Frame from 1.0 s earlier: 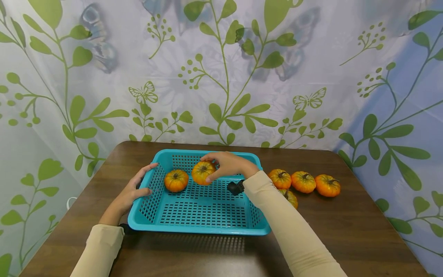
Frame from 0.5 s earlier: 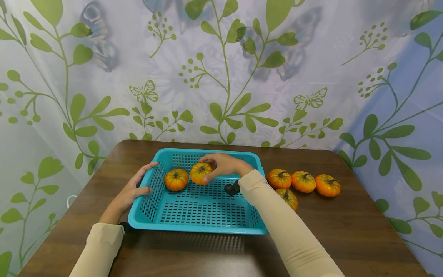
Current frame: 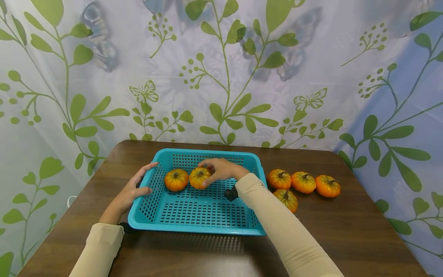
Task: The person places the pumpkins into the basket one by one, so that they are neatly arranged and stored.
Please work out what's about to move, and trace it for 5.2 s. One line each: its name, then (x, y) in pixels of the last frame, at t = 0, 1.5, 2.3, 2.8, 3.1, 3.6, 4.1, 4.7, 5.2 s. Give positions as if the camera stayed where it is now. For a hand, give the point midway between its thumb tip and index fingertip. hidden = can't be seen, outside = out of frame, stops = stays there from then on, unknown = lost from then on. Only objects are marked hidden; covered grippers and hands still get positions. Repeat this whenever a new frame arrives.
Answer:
right hand: (203, 175) (201, 178) (205, 173) (205, 167) (205, 166) (206, 161) (208, 154) (212, 154) (220, 154)

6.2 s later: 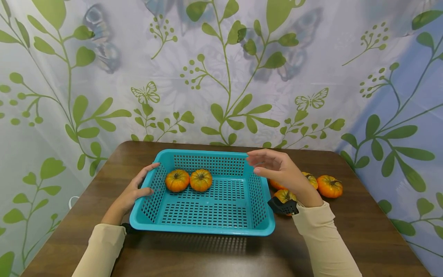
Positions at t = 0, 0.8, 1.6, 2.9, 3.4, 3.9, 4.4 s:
right hand: (255, 163) (276, 169) (284, 182) (292, 195) (291, 199) stops

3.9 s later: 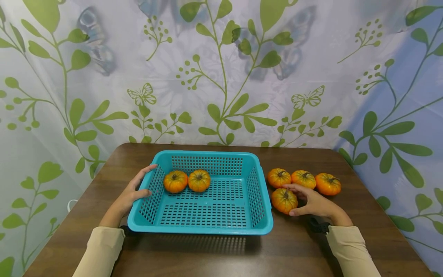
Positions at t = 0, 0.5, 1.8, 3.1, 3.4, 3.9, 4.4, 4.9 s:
small orange pumpkin: (284, 201) (285, 201) (286, 193) (286, 183) (284, 181) (279, 180) (273, 177) (266, 177)
right hand: (290, 200) (289, 200) (291, 192) (291, 182) (289, 181) (284, 178) (278, 176) (271, 175)

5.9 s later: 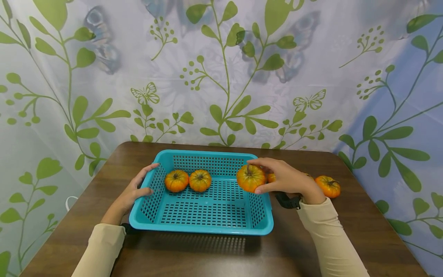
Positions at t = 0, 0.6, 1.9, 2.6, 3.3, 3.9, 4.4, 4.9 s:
small orange pumpkin: (251, 178) (241, 179) (226, 179) stops
right hand: (256, 177) (245, 177) (228, 178) (225, 178) (224, 180) (225, 181) (225, 180) (229, 177)

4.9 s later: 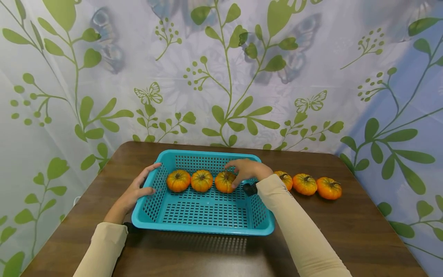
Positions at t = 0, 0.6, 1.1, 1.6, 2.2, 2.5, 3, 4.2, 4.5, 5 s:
right hand: (230, 177) (235, 171) (242, 170) (253, 170) (267, 170) (274, 170) (288, 169) (329, 165) (338, 169) (343, 178)

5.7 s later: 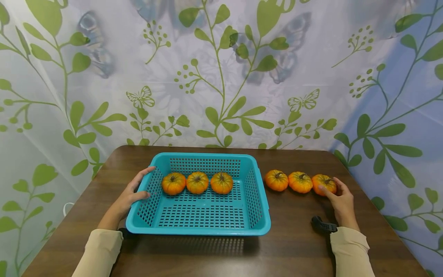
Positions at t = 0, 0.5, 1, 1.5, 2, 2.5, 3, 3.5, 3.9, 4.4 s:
small orange pumpkin: (324, 185) (324, 185) (324, 185) (327, 182) (329, 175) (326, 169) (317, 165) (309, 164) (300, 164) (291, 166)
right hand: (332, 182) (331, 183) (332, 183) (336, 182) (338, 175) (333, 169) (326, 165) (316, 163) (307, 163) (298, 165)

